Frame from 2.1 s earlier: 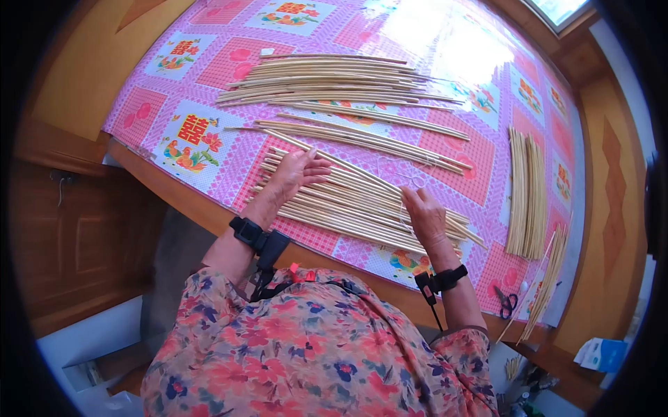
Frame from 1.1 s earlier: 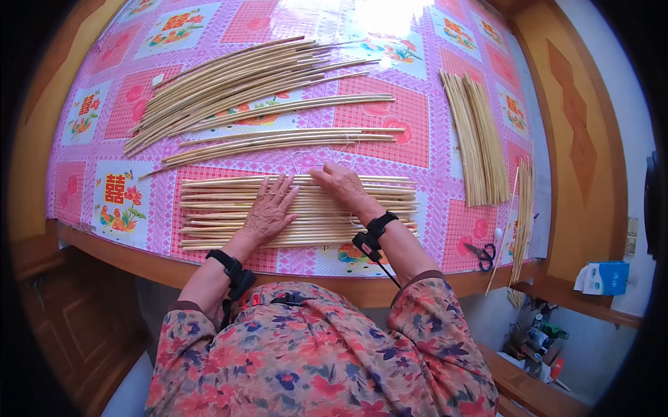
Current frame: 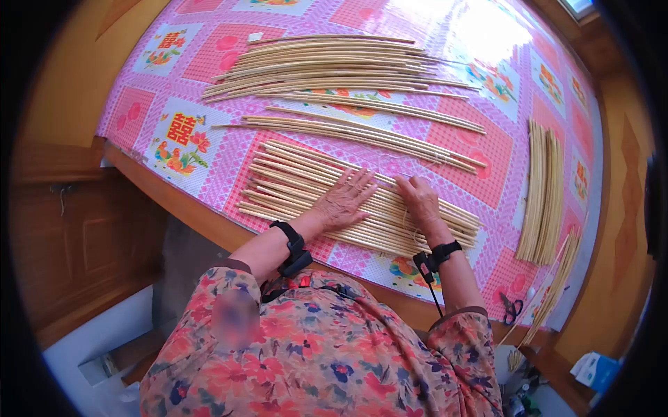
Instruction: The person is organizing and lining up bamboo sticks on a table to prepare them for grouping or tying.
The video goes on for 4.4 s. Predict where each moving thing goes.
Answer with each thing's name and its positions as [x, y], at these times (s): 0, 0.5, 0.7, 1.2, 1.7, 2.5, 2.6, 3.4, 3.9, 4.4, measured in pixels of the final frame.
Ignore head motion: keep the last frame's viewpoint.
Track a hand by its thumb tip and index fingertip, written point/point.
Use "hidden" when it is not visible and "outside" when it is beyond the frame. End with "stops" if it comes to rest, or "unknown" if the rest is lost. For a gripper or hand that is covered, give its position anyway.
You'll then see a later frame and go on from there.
white string with needle: [407, 214] [410, 220] [409, 219] [408, 217] [406, 217] [406, 212] [407, 213] [418, 222] [419, 227] [401, 170]

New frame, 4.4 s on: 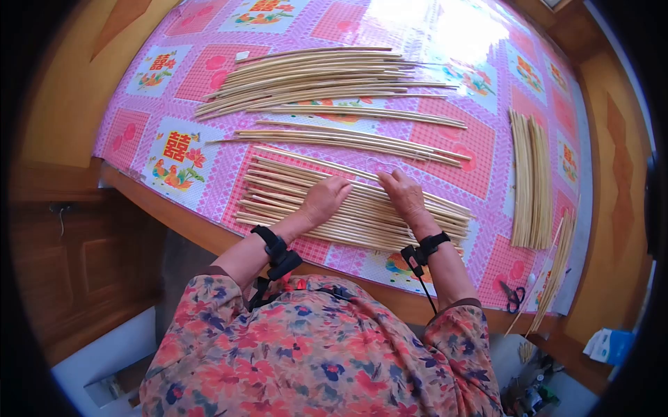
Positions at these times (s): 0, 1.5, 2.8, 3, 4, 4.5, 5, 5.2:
pair of bamboo sticks: [363, 174] [373, 180] [368, 178] [366, 178] [381, 192] [370, 176] [367, 178] [364, 176]
white string with needle: [386, 169] [399, 168] [385, 168] [384, 168] [414, 204] [402, 188] [408, 200] [402, 194]
left hand: [350, 186]/[347, 180] [351, 201]/[357, 174] [353, 189]/[359, 170] [361, 178]/[362, 170] [383, 190]/[376, 202] [372, 178]/[362, 183] [370, 177]/[359, 180] [368, 177]/[358, 178]
right hand: [383, 181]/[382, 175] [385, 186]/[387, 180] [381, 185]/[382, 176] [380, 186]/[382, 176] [414, 209]/[416, 198] [384, 210]/[385, 207] [368, 234]/[368, 230] [366, 232]/[365, 228]

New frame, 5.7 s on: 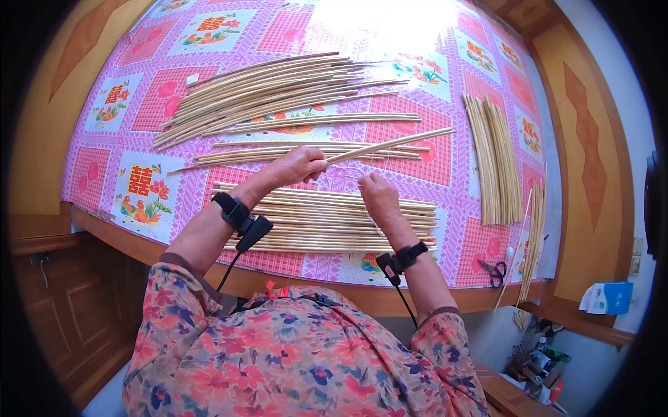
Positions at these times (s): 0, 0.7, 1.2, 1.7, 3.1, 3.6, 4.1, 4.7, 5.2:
pair of bamboo sticks: [326, 163] [319, 168] [323, 189] [322, 195] [325, 214] [328, 222] [331, 229] [331, 228] [344, 239]
white string with needle: [355, 175] [361, 184] [355, 193] [370, 200] [362, 203] [355, 199] [354, 202] [345, 200] [346, 203]
left hand: [329, 163]/[324, 172] [321, 166]/[321, 180] [321, 186]/[325, 198] [319, 193]/[324, 205] [323, 217]/[322, 231] [326, 227]/[330, 242] [329, 231]/[324, 247] [331, 233]/[325, 247] [339, 245]/[335, 235]
right hand: [363, 185]/[363, 182] [351, 185]/[353, 186] [336, 201]/[340, 200] [338, 219]/[330, 205] [336, 227]/[334, 220] [346, 228]/[343, 223] [345, 233]/[342, 228] [344, 228]/[340, 222] [359, 232]/[354, 229]

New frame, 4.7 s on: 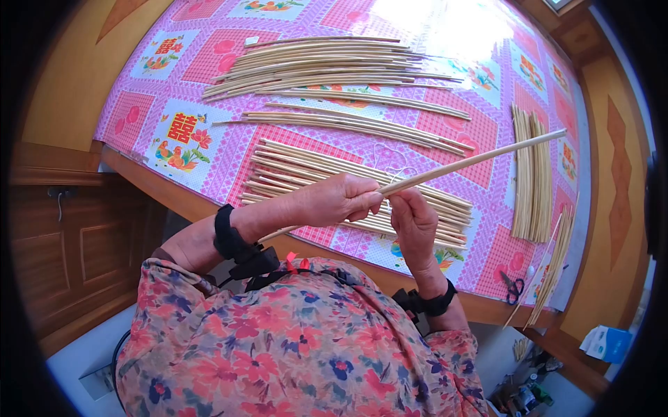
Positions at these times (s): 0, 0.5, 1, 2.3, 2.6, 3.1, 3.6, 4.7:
pair of bamboo sticks: [380, 193] [391, 206] [391, 200] [389, 181] [390, 175] [389, 165] [370, 203] [374, 146]
white string with needle: [397, 170] [398, 174] [402, 171] [393, 158] [391, 152] [397, 175] [392, 176] [392, 152]
left hand: [380, 197]/[370, 211] [385, 211]/[383, 201] [385, 206]/[385, 197] [389, 186]/[376, 186] [389, 178]/[380, 178] [394, 168]/[378, 164] [377, 204]/[367, 200] [374, 147]/[364, 146]
right hand: [391, 197]/[389, 191] [404, 204]/[401, 200] [404, 205]/[399, 198] [393, 173]/[386, 179] [400, 164]/[391, 158] [406, 160]/[415, 157] [471, 102]/[468, 107] [387, 145]/[385, 138]

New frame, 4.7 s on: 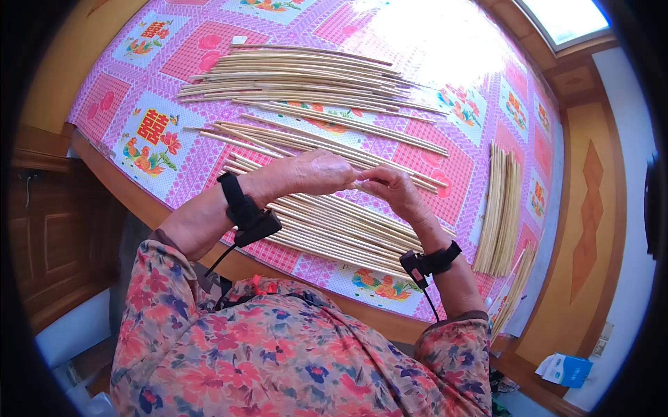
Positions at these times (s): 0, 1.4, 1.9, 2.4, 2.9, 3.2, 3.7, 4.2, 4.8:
pair of bamboo sticks: [350, 183] [346, 182] [343, 183] [341, 187] [340, 184] [343, 183] [334, 187] [329, 188] [337, 188]
white string with needle: [367, 191] [398, 149] [391, 156] [397, 144] [394, 144] [393, 145] [392, 143] [389, 141] [397, 142]
left hand: [350, 185]/[339, 182] [347, 183]/[338, 180] [346, 184]/[335, 183] [343, 188]/[334, 185] [343, 183]/[342, 179] [348, 187]/[356, 182] [343, 195]/[353, 186] [347, 223]/[351, 188] [347, 221]/[351, 188]
right hand: [363, 183]/[362, 175] [360, 181]/[361, 178] [412, 128]/[407, 130] [437, 115]/[433, 115] [436, 115]/[432, 116] [430, 109]/[427, 109] [424, 97]/[420, 98] [422, 97]/[417, 97] [432, 108]/[429, 108]

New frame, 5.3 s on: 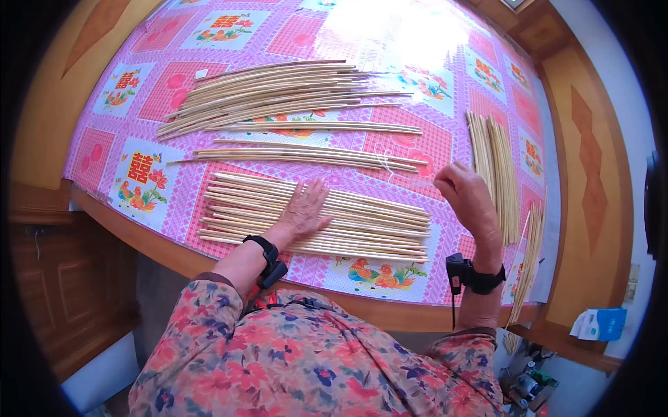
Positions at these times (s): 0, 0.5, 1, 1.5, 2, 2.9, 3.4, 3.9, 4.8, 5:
white string with needle: [387, 165] [393, 215] [403, 189] [367, 176] [362, 186] stops
long bamboo stick: hidden hidden hidden [307, 152] [310, 153] [307, 137] [301, 138] [301, 140] [318, 125] [313, 125]
thin bamboo stick: [323, 147] [323, 147] [323, 147] [323, 147] [323, 147] [326, 131] [319, 133] [317, 136] [318, 146] [318, 146]
right hand: [439, 177]/[444, 176] [458, 188]/[462, 189] [431, 195]/[433, 197] [374, 175]/[377, 173] [382, 159]/[378, 156] [363, 148]/[359, 145] [355, 138]/[355, 135] [350, 142]/[349, 140] [358, 127]/[354, 125] [355, 127]/[352, 125]

